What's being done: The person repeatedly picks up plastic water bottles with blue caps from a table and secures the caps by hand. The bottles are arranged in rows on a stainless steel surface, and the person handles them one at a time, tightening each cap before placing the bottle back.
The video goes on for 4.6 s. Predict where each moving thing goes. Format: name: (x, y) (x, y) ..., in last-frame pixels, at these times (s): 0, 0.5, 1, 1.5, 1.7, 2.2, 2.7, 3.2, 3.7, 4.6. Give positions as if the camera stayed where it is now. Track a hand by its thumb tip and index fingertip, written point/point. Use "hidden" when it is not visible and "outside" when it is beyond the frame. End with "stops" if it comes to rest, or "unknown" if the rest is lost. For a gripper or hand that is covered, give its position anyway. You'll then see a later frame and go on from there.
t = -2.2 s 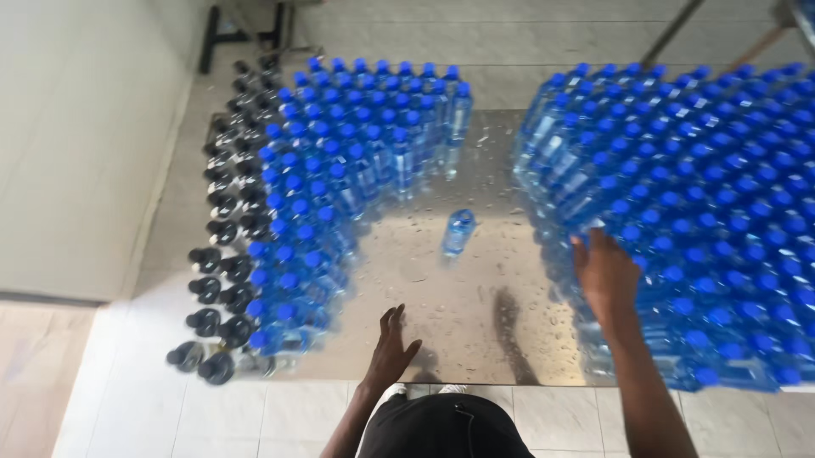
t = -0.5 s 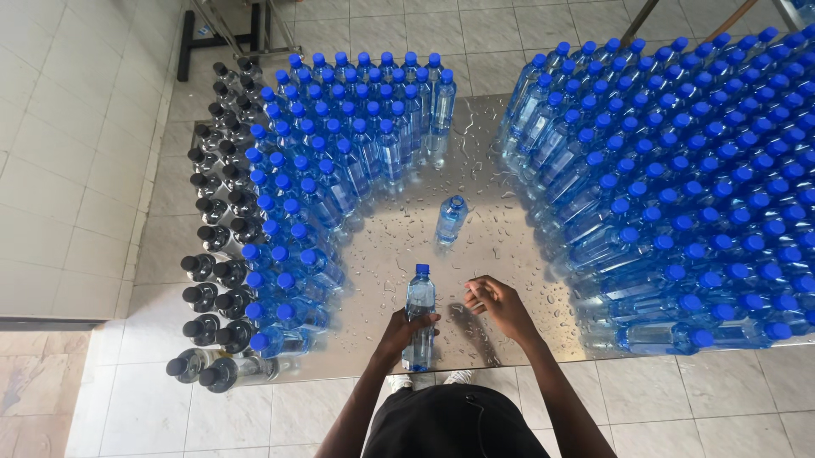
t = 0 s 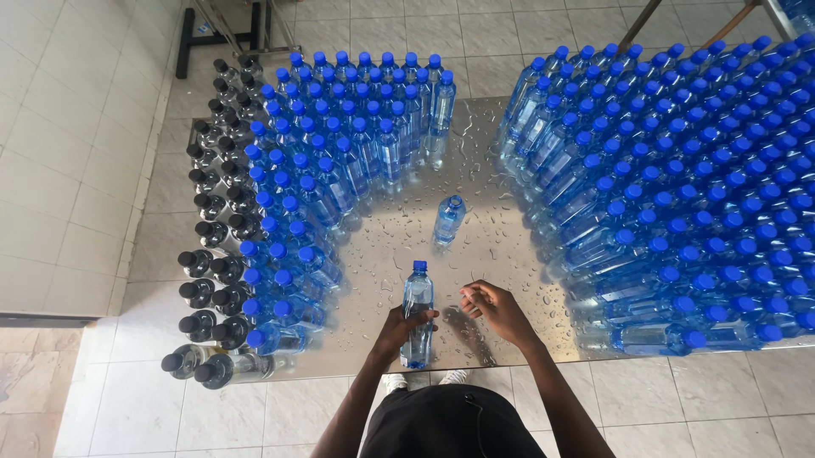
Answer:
blue-capped water bottle: (418, 313) (411, 280) (433, 309) (433, 334) (432, 311) (446, 311) (500, 311) (622, 296) hidden hidden
blue-capped water bottle: (321, 268) (321, 268) (321, 268) (321, 268) (321, 268) (321, 268) (321, 268) (321, 268) (322, 266) (433, 322)
left hand: (436, 311)/(432, 310) (436, 310)/(414, 268) (444, 336)/(441, 297) (443, 365)/(452, 332) (447, 329)/(439, 303) (455, 327)/(454, 299) (505, 337)/(495, 289) (442, 321)/(430, 286) (394, 345)/(373, 319) (455, 322)/(445, 313)
right hand: (468, 293)/(460, 292) (471, 295)/(459, 288) (450, 310)/(450, 283) (465, 339)/(472, 313) (479, 296)/(478, 292) (488, 287)/(497, 308) (516, 298)/(518, 292) (616, 262)/(639, 256) (319, 285)/(320, 242) (470, 282)/(463, 282)

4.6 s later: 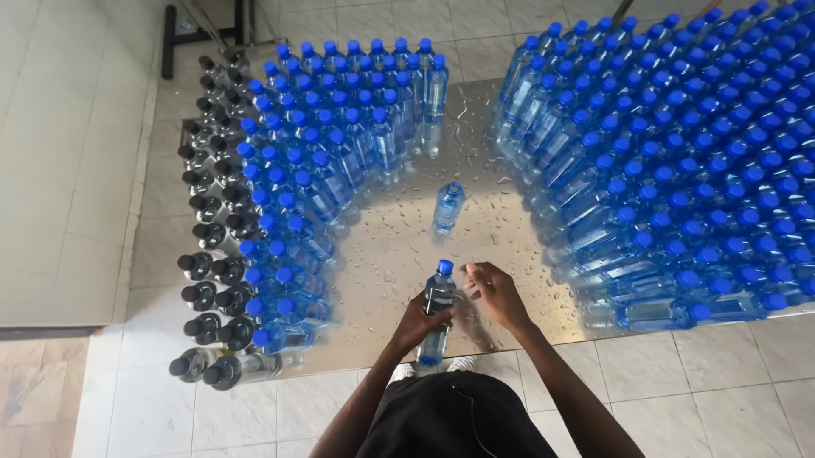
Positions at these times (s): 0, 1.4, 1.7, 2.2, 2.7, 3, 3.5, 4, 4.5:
blue-capped water bottle: (437, 312) (413, 280) (411, 268) (403, 295) (403, 274) (403, 272) (424, 297) (404, 311) (407, 299)
left hand: (458, 310)/(448, 302) (436, 307)/(423, 261) (437, 286)/(418, 250) (421, 281)/(416, 286) (426, 291)/(406, 256) (425, 298)/(410, 249) (440, 322)/(436, 279) (421, 295)/(420, 298) (428, 305)/(421, 284)
right hand: (471, 270)/(464, 269) (462, 265)/(455, 255) (457, 265)/(451, 255) (463, 279)/(459, 272) (458, 278)/(455, 274) (457, 281)/(452, 256) (449, 300)/(440, 259) (465, 292)/(463, 274) (467, 290)/(467, 276)

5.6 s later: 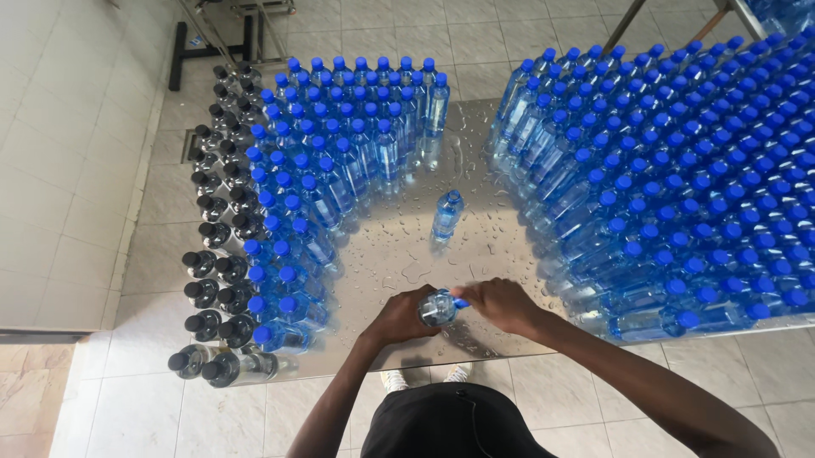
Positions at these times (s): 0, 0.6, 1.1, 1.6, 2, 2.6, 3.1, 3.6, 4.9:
blue-capped water bottle: (436, 309) (443, 323) (462, 330) (487, 317) (561, 315) hidden hidden hidden hidden
blue-capped water bottle: (315, 244) (315, 244) (315, 244) (315, 244) (315, 244) (315, 244) (328, 251) (421, 308) (418, 285)
left hand: (440, 331)/(438, 296) (460, 348)/(462, 314) (475, 353)/(480, 325) (490, 331)/(506, 309) (559, 345)/(554, 285) (419, 334)/(404, 307) (378, 324)/(351, 310) (439, 310)/(431, 296) (441, 312)/(418, 270)
right hand: (456, 285)/(481, 311) (475, 329)/(486, 305) (489, 333)/(498, 311) (528, 315)/(541, 345) (575, 304)/(583, 296) (425, 274)/(418, 256) (321, 264)/(327, 237) (441, 295)/(434, 294) (473, 279)/(462, 277)

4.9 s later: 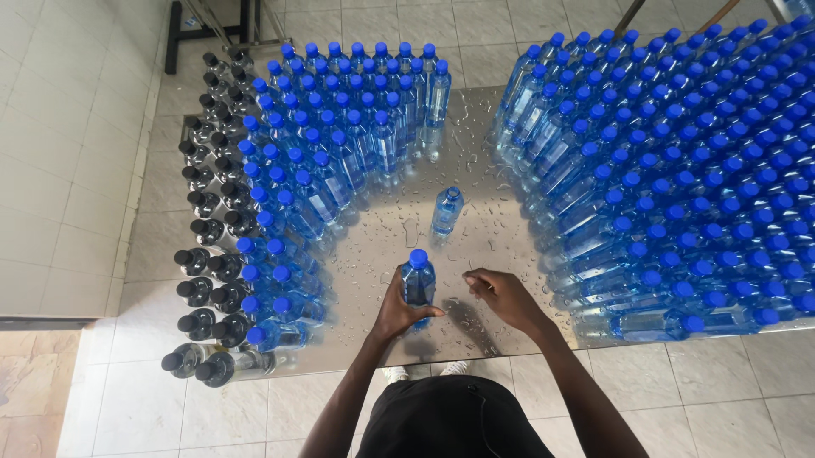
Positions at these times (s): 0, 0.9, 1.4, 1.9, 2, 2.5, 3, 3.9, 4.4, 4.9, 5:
blue-capped water bottle: (418, 286) (407, 301) (412, 284) (433, 294) (434, 297) (430, 304) (460, 321) (587, 301) hidden hidden hidden
blue-capped water bottle: (301, 309) (301, 309) (301, 309) (301, 309) (301, 309) (301, 309) (301, 309) (301, 309) (298, 310) (367, 319) (387, 318)
left hand: (441, 314)/(418, 269) (425, 291)/(413, 291) (437, 304)/(412, 267) (439, 316)/(437, 274) (438, 317)/(438, 277) (433, 313)/(446, 287) (467, 335)/(480, 304) (439, 342)/(436, 301) (384, 367)/(365, 343) (394, 328)/(347, 293) (411, 323)/(393, 302)
right hand: (474, 280)/(464, 277) (471, 290)/(463, 286) (463, 284)/(458, 257) (449, 281)/(477, 282) (449, 283)/(478, 293) (472, 281)/(483, 307) (508, 304)/(510, 328) (575, 296)/(591, 283) (294, 327)/(301, 287) (371, 326)/(372, 293) (399, 312)/(398, 292)

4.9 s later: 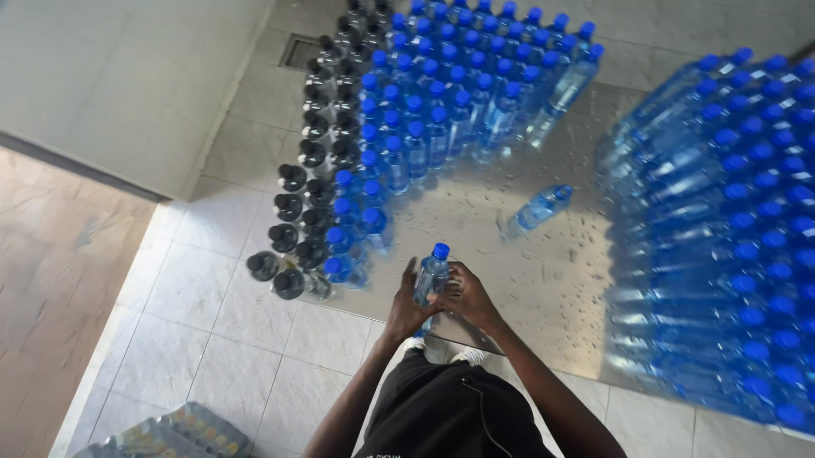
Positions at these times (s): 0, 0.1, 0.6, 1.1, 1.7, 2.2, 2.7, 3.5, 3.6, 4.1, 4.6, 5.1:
blue-capped water bottle: (429, 288) (447, 293) (463, 290) (463, 289) (470, 273) (470, 257) (459, 277) (500, 292) (509, 300) (511, 330) (528, 330) (587, 282)
left hand: (452, 304)/(414, 255) (468, 306)/(454, 279) (480, 292)/(461, 287) (478, 291)/(462, 286) (490, 292)/(469, 265) (488, 289)/(466, 233) (486, 273)/(457, 268) (502, 325)/(504, 271) (502, 330)/(512, 280) (503, 362)/(525, 331) (517, 347)/(543, 319) (591, 315)/(579, 261)
right hand: (430, 295)/(438, 264) (458, 291)/(462, 271) (550, 326)/(540, 322) (533, 315)/(523, 314) (529, 314)/(519, 314) (520, 314)/(511, 310) (531, 312)/(526, 301) (537, 293)/(538, 262) (539, 308)/(540, 284) (542, 352)/(553, 326) (580, 336)/(574, 340) (615, 267)/(617, 265)

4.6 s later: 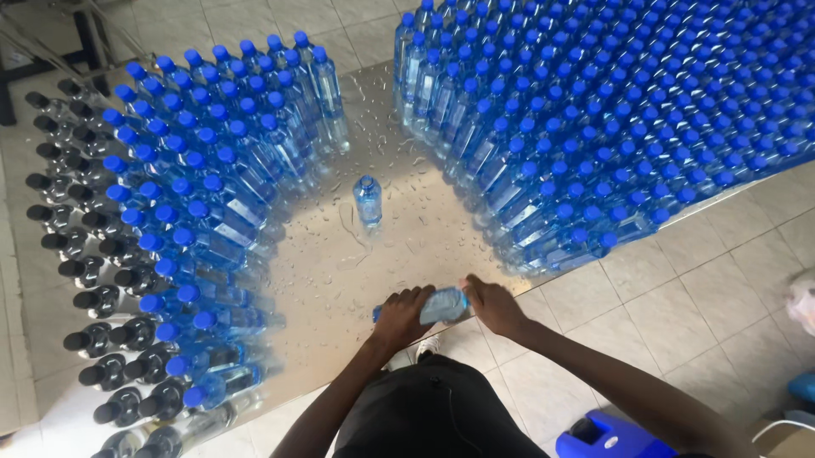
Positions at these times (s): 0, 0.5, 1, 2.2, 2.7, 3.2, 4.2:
blue-capped water bottle: (427, 308) (436, 243) (379, 94) (371, 56) stops
blue-capped water bottle: (327, 84) (327, 84) (327, 84) (388, 148) (342, 301) (345, 302) (374, 319)
left hand: (430, 326)/(433, 289) (458, 264)/(424, 227) (388, 310)/(381, 292) (385, 243)/(342, 198) (373, 327)/(364, 283) (368, 326)/(354, 281) (385, 345)/(401, 303)
right hand: (465, 284)/(466, 287) (444, 219)/(446, 214) (375, 58)/(377, 52) (389, 173)/(402, 117) (373, 296)/(343, 246) (372, 296)/(356, 264) (408, 303)/(404, 279)

